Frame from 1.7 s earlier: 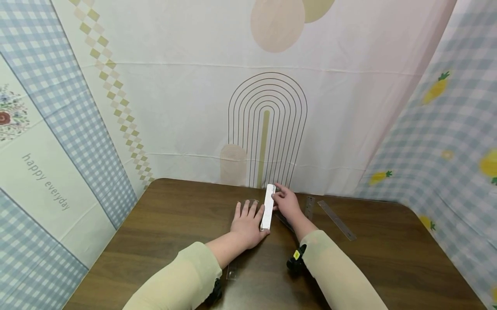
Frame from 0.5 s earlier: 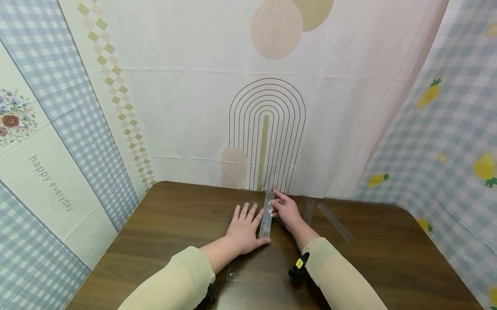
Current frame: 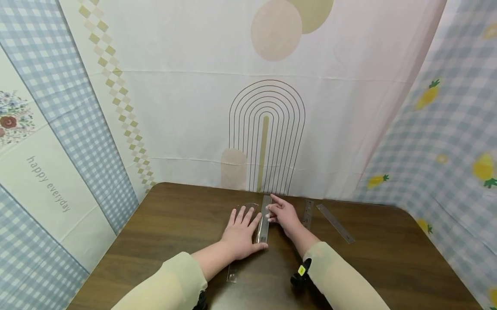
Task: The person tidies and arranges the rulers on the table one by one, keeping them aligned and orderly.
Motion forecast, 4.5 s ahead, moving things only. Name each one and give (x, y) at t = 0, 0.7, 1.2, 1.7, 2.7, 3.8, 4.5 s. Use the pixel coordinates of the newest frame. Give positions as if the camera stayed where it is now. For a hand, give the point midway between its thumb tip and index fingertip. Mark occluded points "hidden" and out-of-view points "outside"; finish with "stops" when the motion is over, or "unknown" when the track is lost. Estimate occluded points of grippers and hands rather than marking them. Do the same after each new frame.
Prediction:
clear plastic straight ruler: (264, 219) (260, 228) (259, 236) (256, 243) (254, 251) (251, 255) (250, 255)
right hand: (272, 199) (268, 207) (267, 213) (264, 220) (259, 227) (255, 233) (254, 235)

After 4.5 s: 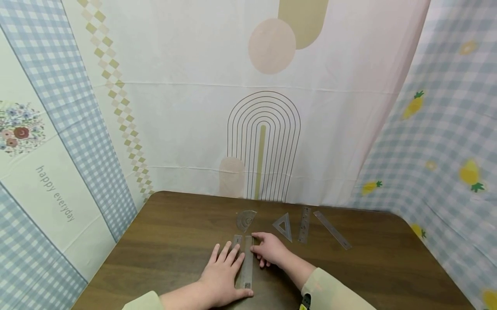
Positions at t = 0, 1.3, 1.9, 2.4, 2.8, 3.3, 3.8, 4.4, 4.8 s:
right hand: (252, 241) (253, 241) (253, 241) (253, 240) (253, 241) (254, 239) (258, 238) (265, 235) (270, 234)

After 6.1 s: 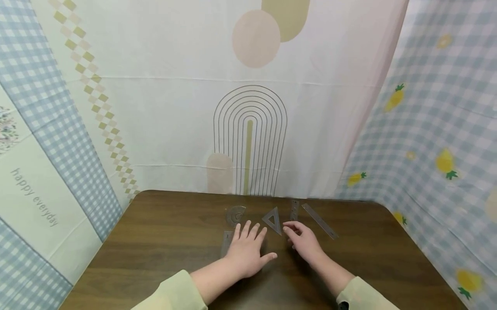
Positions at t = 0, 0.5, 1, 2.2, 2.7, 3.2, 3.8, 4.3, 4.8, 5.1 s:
right hand: (285, 226) (294, 221) (298, 220) (302, 212) (302, 212) (302, 208) (300, 205) (298, 202) stops

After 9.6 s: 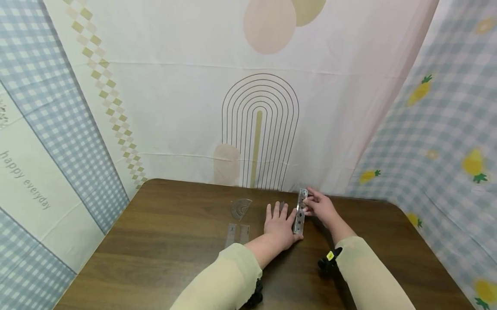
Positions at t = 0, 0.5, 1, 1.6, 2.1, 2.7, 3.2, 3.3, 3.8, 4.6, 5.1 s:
clear stencil ruler with cut-out shapes: (301, 212) (300, 214) (299, 216) (298, 222) (293, 225) (288, 229) (283, 232) (282, 233) (276, 238) (268, 245) (263, 249)
right hand: (308, 193) (307, 194) (307, 197) (304, 202) (300, 205) (295, 209) (289, 212) (288, 213) (282, 215) (274, 222) (269, 225)

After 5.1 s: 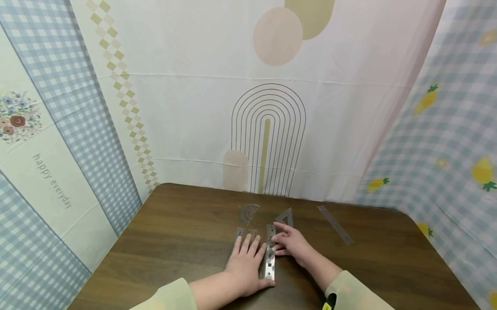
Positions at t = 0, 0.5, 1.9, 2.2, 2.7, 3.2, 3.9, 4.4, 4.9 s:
right hand: (276, 229) (273, 231) (268, 237) stops

